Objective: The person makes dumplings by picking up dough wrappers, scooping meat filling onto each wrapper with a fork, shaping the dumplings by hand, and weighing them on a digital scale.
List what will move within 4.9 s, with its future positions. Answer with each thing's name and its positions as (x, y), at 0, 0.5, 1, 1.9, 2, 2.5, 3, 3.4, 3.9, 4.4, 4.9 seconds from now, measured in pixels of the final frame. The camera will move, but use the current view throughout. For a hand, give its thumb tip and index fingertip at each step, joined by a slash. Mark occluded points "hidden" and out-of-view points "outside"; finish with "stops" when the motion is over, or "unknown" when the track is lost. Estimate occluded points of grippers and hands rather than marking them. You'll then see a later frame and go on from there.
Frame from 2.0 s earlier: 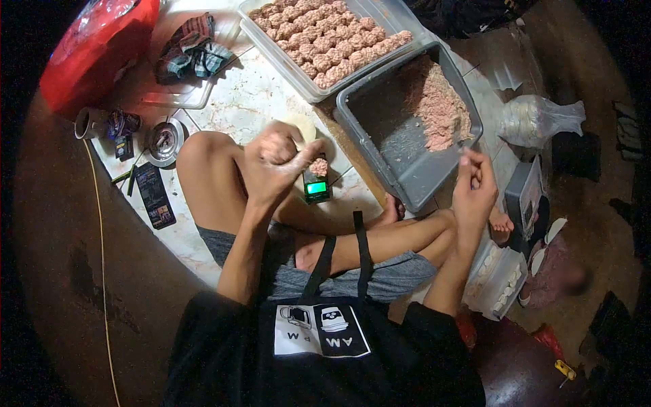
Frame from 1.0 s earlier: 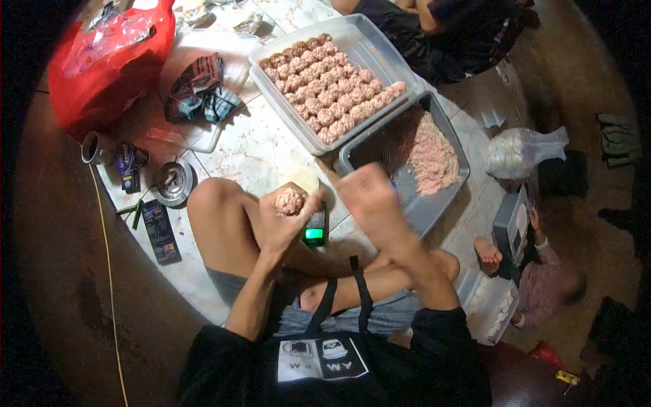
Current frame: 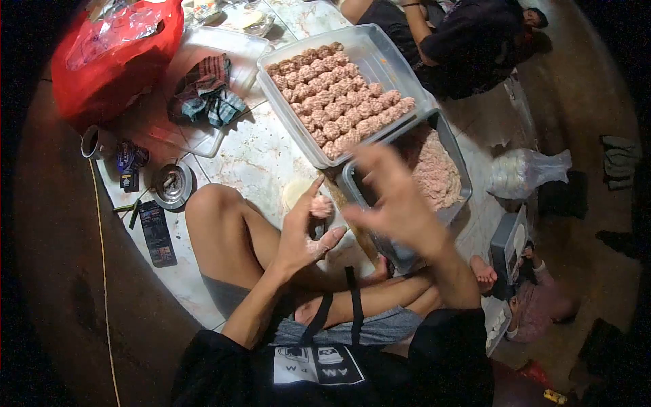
fork with blue handle: (394, 206) (394, 206) (394, 206) (436, 200) (430, 209) (433, 202) (412, 257) (367, 248) (356, 251) (341, 246) (400, 228)
open-topped meat dumpling: (321, 208) (410, 87) (396, 87) (413, 98) (413, 98) hidden hidden hidden hidden hidden hidden
dough wrapper with meat filling: hidden hidden hidden hidden hidden (293, 195) (334, 218) (313, 212) (307, 217) (311, 218) (326, 230)
left hand: (344, 227)/(325, 185) (291, 200)/(306, 190) (313, 201)/(308, 191) (307, 204)/(313, 196) (307, 207)/(312, 197) (280, 176)/(296, 175) (324, 194)/(344, 198) (282, 185)/(326, 196) (276, 192)/(318, 195) (277, 187)/(324, 198) (303, 193)/(345, 206)
right hand: (350, 207)/(348, 148) (404, 85)/(407, 80) (387, 78)/(397, 80) (429, 206)/(426, 210) (422, 215)/(420, 218) (433, 208)/(431, 209) (418, 264)/(410, 250) (376, 265)/(372, 250) (358, 260)/(353, 246) (351, 259)/(344, 246) (378, 243)/(384, 233)

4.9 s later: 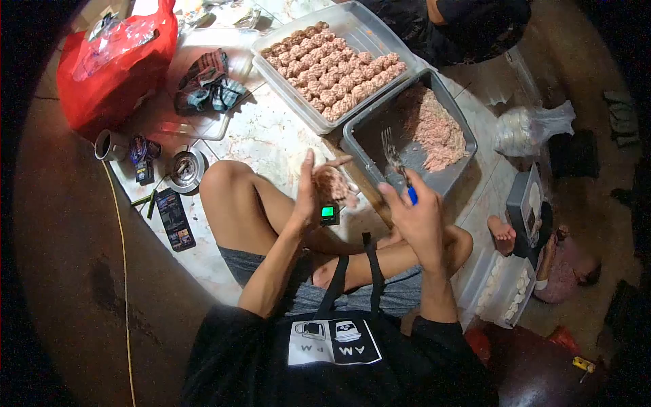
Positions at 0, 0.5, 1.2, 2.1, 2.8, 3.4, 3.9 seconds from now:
fork with blue handle: (401, 169) (432, 170) (381, 207) (383, 211) (377, 214) (371, 217) (380, 202)
dough wrapper with meat filling: (333, 184) (346, 187) (333, 172) (344, 184) (353, 200) (355, 199) (328, 179)
left hand: (305, 150)/(349, 161) (369, 200)/(359, 184) (368, 195)/(350, 169) (368, 201)/(347, 192) (359, 207)/(353, 200) (364, 202)/(354, 195) (352, 175)/(331, 156)
right hand: (382, 187)/(388, 179) (421, 171)/(418, 169) (392, 219)/(386, 205) (390, 217)/(387, 216) (384, 217)/(385, 217) (380, 218)/(385, 224) (392, 212)/(389, 212)

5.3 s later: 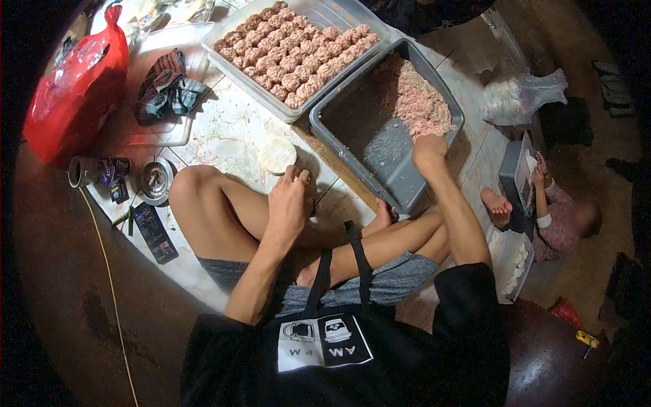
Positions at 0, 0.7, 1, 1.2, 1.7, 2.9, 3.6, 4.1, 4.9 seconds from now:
fork with blue handle: hidden hidden hidden (399, 160) (344, 193) (329, 196) (421, 153) (324, 185) (367, 172)
dough wrapper with meat filling: hidden hidden hidden (264, 149) (310, 178) (304, 170) (298, 164) (305, 171) (332, 203)
left hand: (301, 194)/(305, 175) (299, 170)/(286, 160) (283, 162)/(286, 151) (264, 145)/(265, 146) (275, 151)/(326, 164) (290, 151)/(301, 156) (305, 157)/(305, 141) (264, 150)/(316, 154) (291, 157)/(331, 151)
right hand: (420, 148)/(421, 150) (418, 140)/(418, 142) (412, 150)/(413, 152) (403, 168)/(404, 164) (344, 200)/(339, 185) (339, 204)/(334, 202) (421, 167)/(416, 163) (339, 197)/(335, 187) (352, 182)/(352, 184)

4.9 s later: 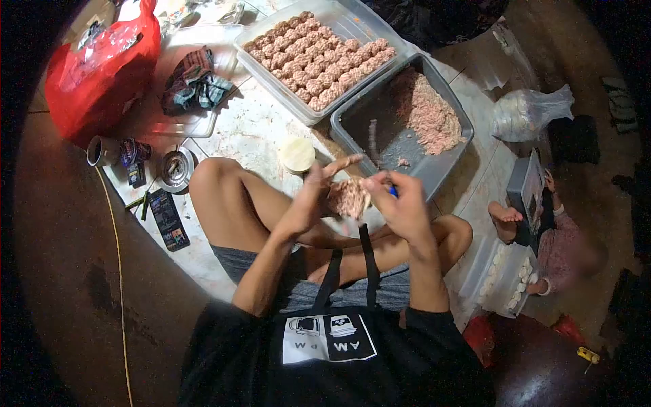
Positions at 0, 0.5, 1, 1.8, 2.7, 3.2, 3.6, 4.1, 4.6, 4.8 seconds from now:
fork with blue handle: (382, 171) (360, 211) (368, 196) (381, 199) (371, 210) (416, 179) (369, 207) (426, 146) (453, 138) (367, 205)
dough wrapper with meat filling: (348, 198) (339, 185) (329, 178) (322, 176) (348, 186) (333, 182) (348, 191) (326, 182) (323, 180) (342, 190)
left hand: (314, 151)/(349, 152) (351, 191)/(341, 171) (362, 192)/(339, 171) (356, 188)/(342, 176) (352, 188)/(343, 182) (357, 186)/(337, 184) (349, 197)/(347, 182) (356, 189)/(339, 183) (351, 183)/(335, 188) (354, 193)/(343, 191)
right hand: (368, 179)/(367, 182) (363, 207)/(356, 202) (379, 205)/(375, 202) (378, 215)/(375, 210) (373, 210)/(375, 209) (420, 171)/(423, 180) (373, 206)/(376, 208) (426, 144)/(430, 151) (457, 137)/(461, 145) (376, 209)/(379, 212)

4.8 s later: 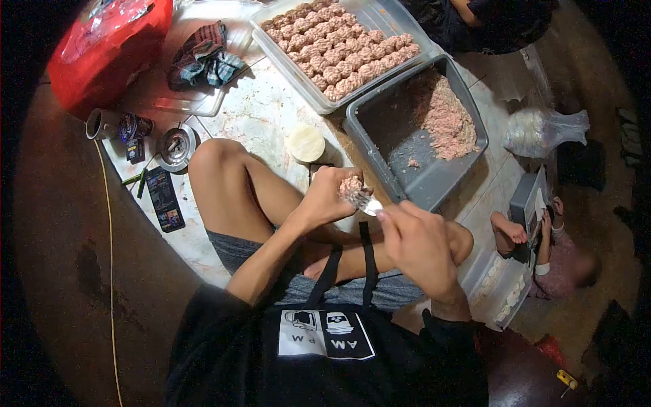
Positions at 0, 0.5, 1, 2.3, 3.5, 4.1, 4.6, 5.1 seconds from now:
fork with blue handle: (377, 209) (397, 200) (373, 201) (379, 203) (408, 155) (400, 161) stops
dough wrapper with meat filling: hidden hidden hidden hidden hidden hidden (395, 24) (374, 20)
dough wrapper with meat filling: (351, 188) (342, 177) (350, 183) (354, 184) (320, 164) (280, 162) (314, 168) (321, 155)
left hand: (363, 192)/(352, 189) (367, 197)/(356, 184) (358, 187)/(352, 176) (354, 197)/(352, 173) (351, 173)/(336, 170) (315, 153)/(300, 163) (340, 168)/(325, 167) (347, 171)/(330, 138)
right hand: (386, 215)/(388, 217) (413, 210)/(414, 217) (385, 207)/(386, 207) (391, 213)/(395, 208) (414, 154)/(415, 149) (336, 168)/(335, 159) (373, 11)/(391, 18) (395, 29)/outside

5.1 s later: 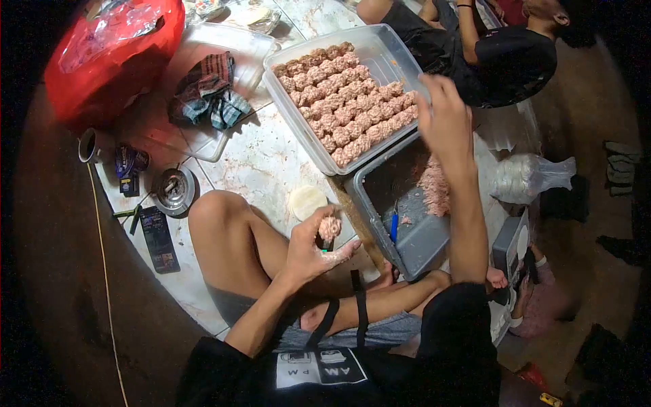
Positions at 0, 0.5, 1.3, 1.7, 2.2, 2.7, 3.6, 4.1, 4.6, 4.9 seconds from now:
fork with blue handle: (395, 220) (395, 220) (395, 220) (395, 220) (395, 220) (413, 187) (417, 187) (363, 249) (419, 175) (407, 185)
dough wrapper with meat filling: (329, 227) (402, 124) hidden hidden hidden hidden hidden hidden hidden hidden
dough wrapper with meat filling: hidden hidden hidden hidden hidden (299, 211) (358, 229) (342, 222) (328, 221) (326, 218)
left hand: (353, 244)/(339, 210) (333, 215)/(330, 209) (297, 204)/(303, 211) (323, 208)/(315, 197) (318, 211)/(318, 201) (288, 192)/(299, 181) (355, 208)/(373, 213) (355, 220)/(357, 210) (316, 196)/(342, 201) (310, 194)/(336, 198)
right hand: (414, 102)/(422, 68) (405, 115)/(403, 114) (401, 74)/(405, 63) (334, 266)/(318, 245) (340, 265)/(341, 260) (410, 203)/(412, 203) (422, 193)/(420, 189) (387, 257)/(379, 244) (421, 181)/(421, 183) (414, 194)/(411, 189)

